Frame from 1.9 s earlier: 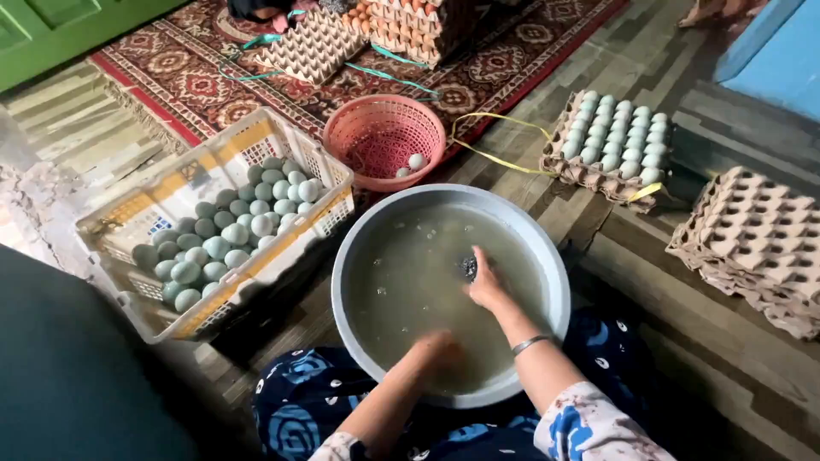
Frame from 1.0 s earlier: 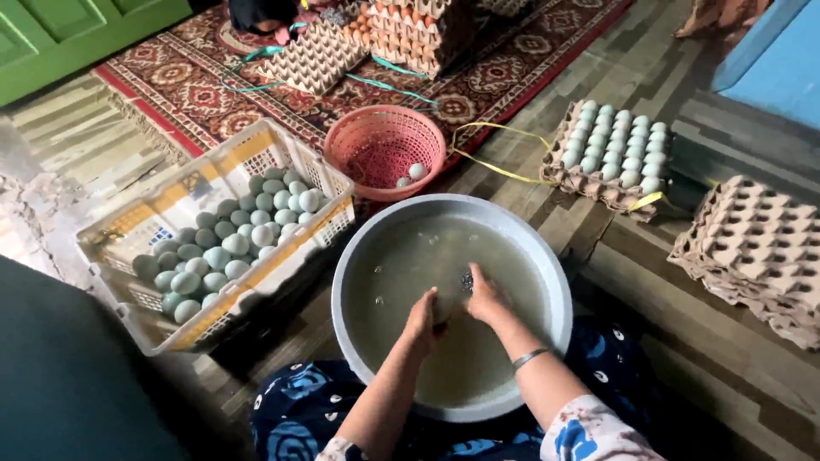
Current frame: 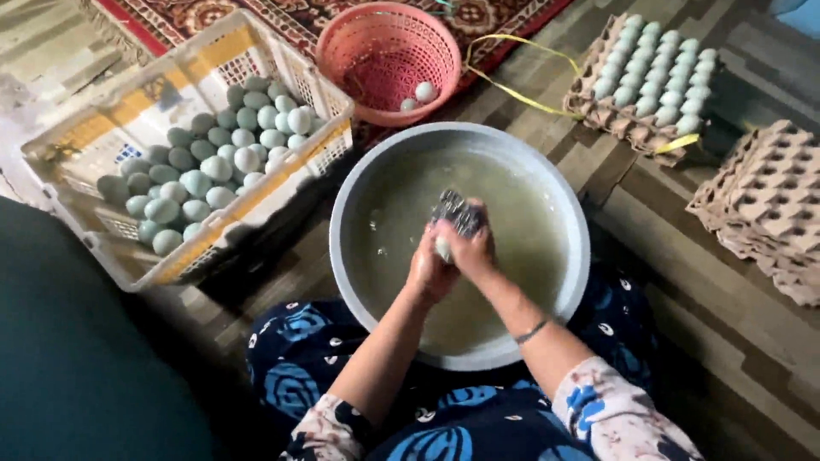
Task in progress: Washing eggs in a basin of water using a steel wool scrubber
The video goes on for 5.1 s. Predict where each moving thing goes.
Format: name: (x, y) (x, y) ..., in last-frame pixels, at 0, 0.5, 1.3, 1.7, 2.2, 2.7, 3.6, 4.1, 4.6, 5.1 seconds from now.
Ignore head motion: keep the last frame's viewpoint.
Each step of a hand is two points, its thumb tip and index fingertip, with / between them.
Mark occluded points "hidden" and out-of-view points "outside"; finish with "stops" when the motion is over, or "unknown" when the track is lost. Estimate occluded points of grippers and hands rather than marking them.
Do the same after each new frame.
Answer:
steel wool scrubber: (457, 213) (456, 222) (466, 208) (468, 212) (450, 229) (468, 214) (464, 215) (449, 227) (462, 211) (455, 212)
left hand: (443, 216)/(451, 225) (426, 225)/(446, 232) (440, 230)/(452, 238) (442, 232)/(450, 239) (439, 222)/(448, 233) (438, 231)/(454, 234) stops
right hand: (444, 220)/(463, 204) (437, 237)/(458, 220) (449, 216)/(465, 205) (448, 207)/(452, 215) (432, 245)/(461, 212) (450, 221)/(477, 207) (448, 223)/(471, 207) (432, 243)/(459, 208) (447, 221)/(463, 208) (440, 226)/(463, 196)

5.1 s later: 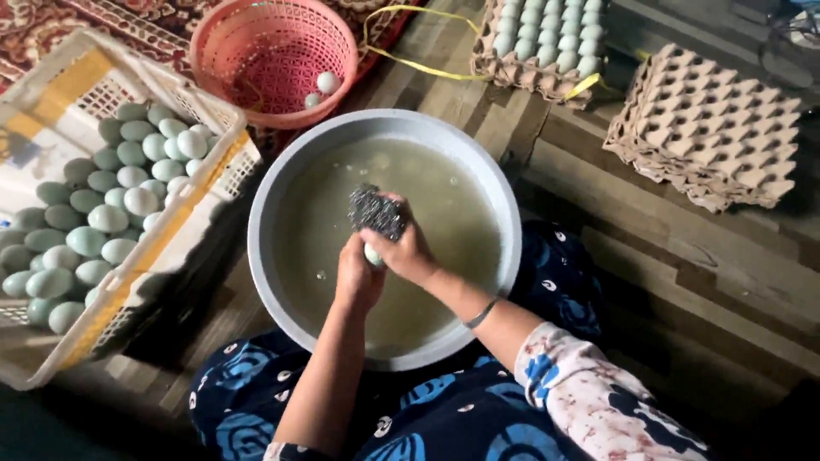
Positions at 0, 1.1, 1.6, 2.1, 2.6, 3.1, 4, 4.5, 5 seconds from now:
steel wool scrubber: (377, 213) (383, 212) (374, 236) (388, 212) (373, 233) (379, 219) (375, 230) (386, 210) (405, 198)
left hand: (367, 233)/(377, 241) (365, 225)/(383, 235) (366, 231)/(377, 239) (366, 232)/(384, 236) (368, 237)/(377, 244) (367, 228)/(378, 233) (361, 227)/(375, 233) (367, 229)/(379, 237) (344, 227)/(378, 231)
right hand: (365, 232)/(381, 195) (368, 224)/(386, 208) (361, 254)/(377, 217) (375, 222)/(394, 204) (361, 252)/(379, 212) (368, 235)/(386, 206) (364, 252)/(380, 211) (373, 225)/(387, 204) (388, 211)/(415, 186)

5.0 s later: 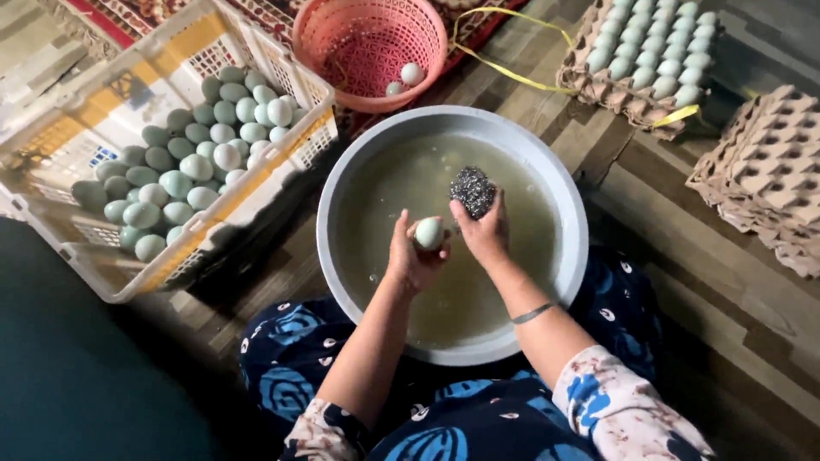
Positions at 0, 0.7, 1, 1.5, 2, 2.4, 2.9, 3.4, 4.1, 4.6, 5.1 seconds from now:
steel wool scrubber: (473, 192) (454, 200) (460, 200) (432, 221) (458, 201) (461, 201) (437, 214) (454, 198) (467, 192) (458, 209) (442, 211)
left hand: (406, 209)/(438, 220) (424, 216)/(442, 219) (426, 221)/(443, 225) (427, 223)/(442, 229) (423, 222)/(448, 227) (421, 220)/(445, 227) (425, 210)/(438, 213) (435, 223)/(438, 228) (427, 217)/(442, 229) (419, 215)/(435, 219) (427, 213)/(443, 221)
right hand: (453, 201)/(485, 182) (441, 208)/(464, 195) (449, 209)/(463, 198) (418, 238)/(445, 204) (441, 209)/(466, 195) (447, 207)/(472, 192) (423, 230)/(451, 195) (435, 204)/(440, 202) (451, 203)/(487, 173) (443, 224)/(474, 196) (431, 220)/(456, 200)

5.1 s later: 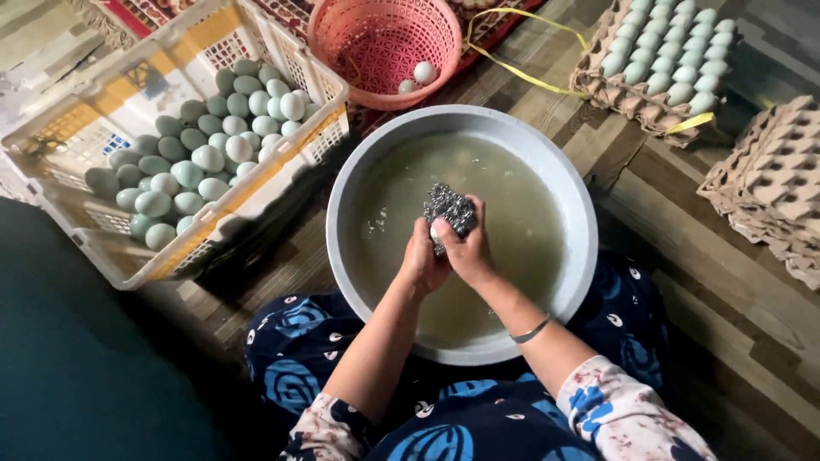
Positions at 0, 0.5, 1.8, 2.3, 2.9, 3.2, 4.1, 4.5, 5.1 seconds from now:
steel wool scrubber: (451, 210) (451, 211) (458, 206) (468, 207) (469, 203) (465, 202) (463, 215) (482, 200) (439, 218)
pale blue-green egg: (438, 232) (440, 239) (444, 241) (435, 233) (453, 241) (449, 239) (420, 229) (434, 230) hidden
left hand: (436, 212)/(452, 220) (437, 211)/(462, 226) (437, 221)/(450, 228) (419, 211)/(434, 221) (438, 222)/(452, 232) (435, 219)/(451, 226) (438, 236)/(423, 226) (422, 215)/(439, 211) (433, 217)/(448, 220)
right hand: (440, 219)/(465, 199) (443, 221)/(464, 199) (449, 210)/(452, 212) (458, 218)/(490, 195) (453, 211)/(473, 202) (450, 209)/(469, 200) (458, 230)/(467, 200) (467, 210)/(486, 191) (424, 235)/(452, 201)

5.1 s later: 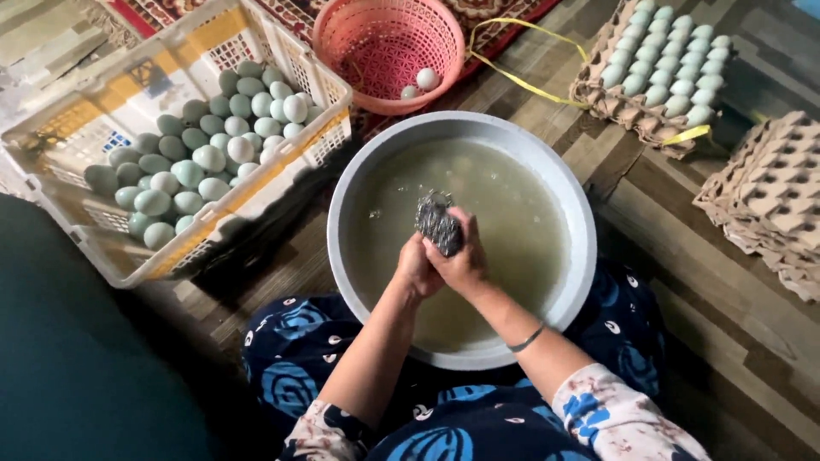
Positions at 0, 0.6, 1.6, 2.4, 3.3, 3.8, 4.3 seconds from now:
steel wool scrubber: (439, 223) (448, 215) (469, 214) (455, 213) (450, 220) (468, 206) (474, 206)
pale blue-green egg: hidden hidden (436, 239) (442, 242) (446, 248) (449, 251) (442, 237)
right hand: (425, 239)/(452, 205) (434, 234)/(457, 206) (458, 232)/(476, 197) (442, 224)/(469, 199) (434, 237)/(470, 202) (455, 216)/(478, 196) (456, 223)/(489, 190)

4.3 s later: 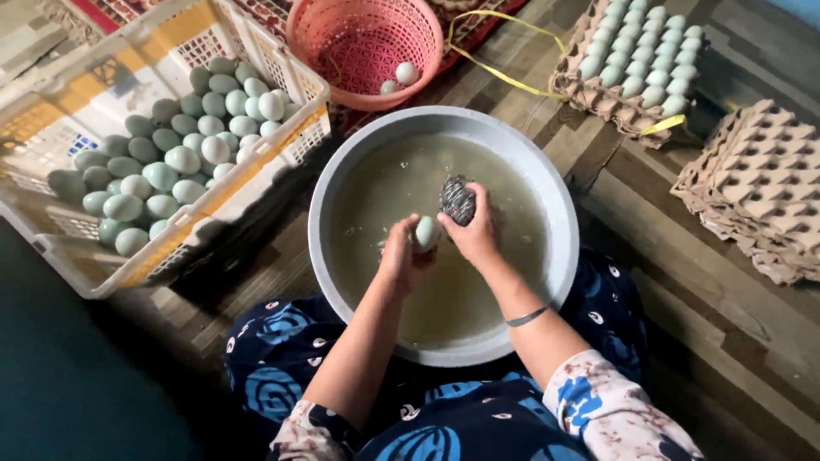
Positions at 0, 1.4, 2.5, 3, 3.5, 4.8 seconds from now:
steel wool scrubber: (457, 200) (457, 204) (443, 206) (447, 211) (450, 199) (449, 215)
left hand: (418, 214)/(423, 221) (430, 214)/(434, 219) (427, 218)/(435, 228) (432, 220)/(436, 234) (434, 222)/(440, 227) (437, 210)/(450, 217)
right hand: (439, 217)/(471, 183) (448, 224)/(474, 184) (430, 220)/(456, 193) stops

